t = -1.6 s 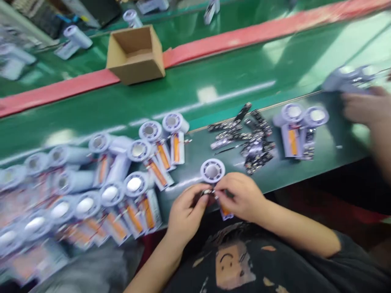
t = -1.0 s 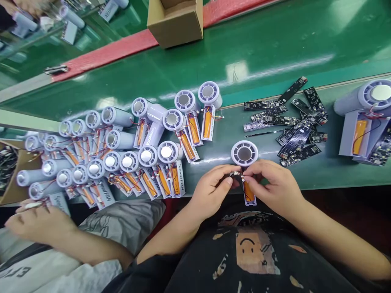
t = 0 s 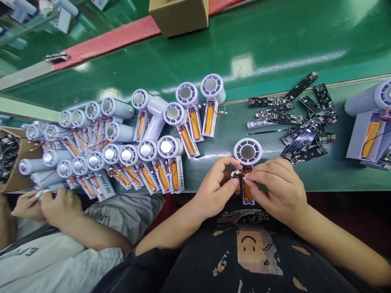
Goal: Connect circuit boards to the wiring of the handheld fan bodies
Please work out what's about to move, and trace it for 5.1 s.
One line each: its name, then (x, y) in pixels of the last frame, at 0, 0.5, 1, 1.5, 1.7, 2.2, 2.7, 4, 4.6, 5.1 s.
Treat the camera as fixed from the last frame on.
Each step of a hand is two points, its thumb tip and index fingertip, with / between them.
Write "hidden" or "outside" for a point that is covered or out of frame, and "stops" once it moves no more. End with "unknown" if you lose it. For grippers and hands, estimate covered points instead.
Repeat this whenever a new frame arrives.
black circuit board: (236, 176) (238, 175) (241, 175) (236, 176) (236, 176) (231, 175) (232, 180) (235, 178) (243, 175) (254, 186)
left hand: (241, 179)/(240, 170) (241, 178)/(242, 171) (245, 182)/(246, 172) (237, 180)/(239, 171) (239, 181)/(236, 170) (234, 179)/(233, 169) (235, 182)/(241, 177) (238, 176)/(245, 172) (243, 182)/(250, 177) unknown
right hand: (248, 179)/(245, 180) (247, 177)/(248, 184) (249, 175)/(250, 184) (267, 168)/(265, 161) (269, 167)/(265, 164) (260, 167)/(253, 167) (249, 177)/(246, 178) (251, 173)/(247, 178) (254, 170)/(250, 172) (245, 197)/(247, 199)

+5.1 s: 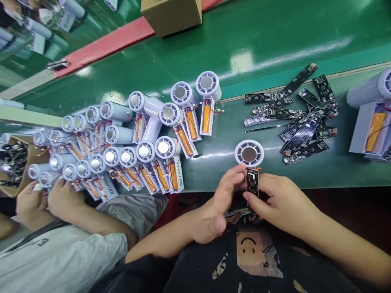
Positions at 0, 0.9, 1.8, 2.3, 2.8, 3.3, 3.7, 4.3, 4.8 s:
lavender handheld fan body: (249, 162) (260, 162) (254, 170) (250, 164) (254, 169) (254, 169) (253, 165) stops
black circuit board: (252, 184) (260, 200) (278, 200) (274, 198) (277, 198) (277, 197) (276, 196) (275, 196) (268, 194)
right hand: (243, 195)/(245, 198) (245, 190)/(246, 198) (267, 185)/(262, 192) (262, 184)/(259, 192) (264, 182)/(259, 188) (265, 182)/(259, 186) (265, 182)/(258, 186) (267, 182)/(258, 184) (260, 179)/(258, 183)

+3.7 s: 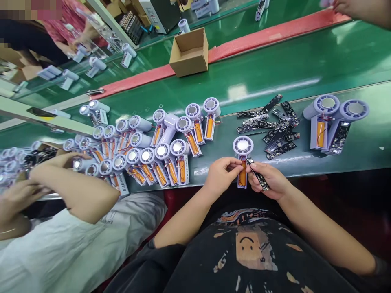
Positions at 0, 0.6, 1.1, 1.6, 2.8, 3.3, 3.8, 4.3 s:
lavender handheld fan body: (243, 157) (244, 155) (243, 154) (243, 155) (243, 165) (243, 166) (241, 161) (241, 160)
black circuit board: (258, 175) (258, 175) (254, 175) (254, 176) (253, 167) (253, 168) (255, 163) (253, 162)
left hand: (241, 167)/(242, 164) (239, 174)/(245, 164) (239, 164)/(242, 164) (239, 154)/(250, 135) (241, 167)/(238, 145) (241, 168)/(237, 146) (237, 170)/(233, 148) (236, 170)/(238, 149)
right hand: (250, 164)/(247, 171) (251, 163)/(247, 170) (247, 163)/(247, 171) (245, 163)/(246, 170) (247, 166)/(255, 174) (247, 167)/(255, 175) (250, 167)/(251, 157) (256, 164)/(247, 161)

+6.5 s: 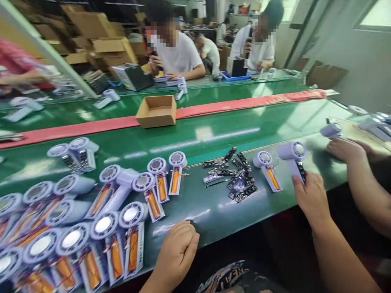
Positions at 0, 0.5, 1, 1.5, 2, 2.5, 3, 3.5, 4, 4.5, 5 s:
lavender handheld fan body: (294, 158) (283, 161) (283, 161) hidden hidden hidden hidden hidden hidden hidden hidden
black circuit board: (302, 173) (290, 170) (290, 170) hidden hidden hidden hidden hidden hidden hidden hidden
lavender handheld fan body: (177, 168) (177, 168) (177, 168) (176, 161) (196, 181) (195, 197) (191, 222) (198, 223) (192, 223) (194, 230) (195, 227)
black circuit board: hidden hidden hidden hidden hidden (231, 205) (245, 256) (202, 256) (197, 273) (180, 240) (193, 242)
left hand: (193, 230)/(193, 247) (224, 217)/(226, 201) (235, 175)/(236, 170) (175, 185)/(181, 183) (216, 183)/(214, 184) (191, 203)/(197, 194) (188, 231)/(195, 215) (196, 264)/(195, 247) (189, 254)/(197, 256) (187, 231)/(192, 229) (199, 235)/(201, 234)
right hand: (297, 176)/(297, 172) (287, 170)/(299, 163) (234, 199)/(235, 180) (226, 215)/(214, 204) (231, 206)/(221, 207) (256, 177)/(248, 178) (260, 257)/(260, 269) (207, 252)/(208, 252) (206, 220)/(203, 221) (202, 234)/(197, 237) (201, 235)/(199, 237)

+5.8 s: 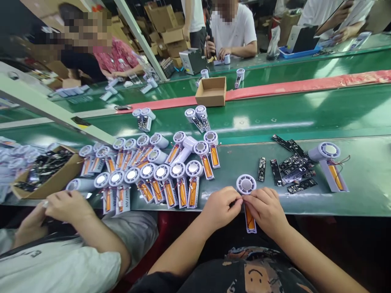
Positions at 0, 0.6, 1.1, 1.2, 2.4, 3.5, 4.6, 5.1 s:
lavender handheld fan body: (247, 195) (248, 194) (246, 192) (246, 191) (243, 187) stops
black circuit board: (235, 203) (232, 204) (225, 194) (226, 194) (233, 193) (233, 193) (229, 196) (234, 196)
left hand: (240, 199)/(242, 206) (241, 199)/(241, 203) (232, 197)/(232, 193) (233, 197)/(234, 193) (232, 197)/(238, 190) (230, 196)/(237, 190) (230, 199)/(236, 192) (235, 197)/(240, 194)
right hand: (247, 199)/(242, 198) (247, 199)/(243, 200) (244, 193)/(241, 196) (243, 192)/(240, 194) (239, 191)/(240, 196) (239, 189)/(241, 200) (261, 191)/(255, 192) (244, 195)/(240, 191)

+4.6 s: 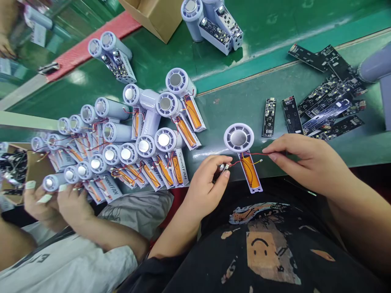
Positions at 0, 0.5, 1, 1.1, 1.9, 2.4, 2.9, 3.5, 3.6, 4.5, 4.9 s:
black circuit board: (224, 168) (229, 170) (232, 171) (230, 171) (230, 165) (227, 169) (231, 168) (232, 164) (232, 164) (231, 167) (226, 165)
left hand: (225, 171)/(233, 160) (232, 170)/(238, 165) (235, 171)/(236, 172) (232, 169)/(236, 169) (232, 169)/(232, 156) (236, 166)/(235, 172) (236, 174)/(229, 163) (235, 169)/(234, 163) (235, 169)/(234, 163) (232, 173)/(244, 175) (236, 170)/(232, 174)
right hand: (272, 154)/(262, 156) (245, 168)/(236, 165) (243, 171)/(239, 171) (240, 172)/(234, 173) (240, 161)/(240, 168) (241, 167)/(237, 171) (242, 164)/(242, 171) (242, 161)/(240, 167) (241, 160)/(240, 167) (252, 165)/(251, 166) (256, 181)/(242, 150)

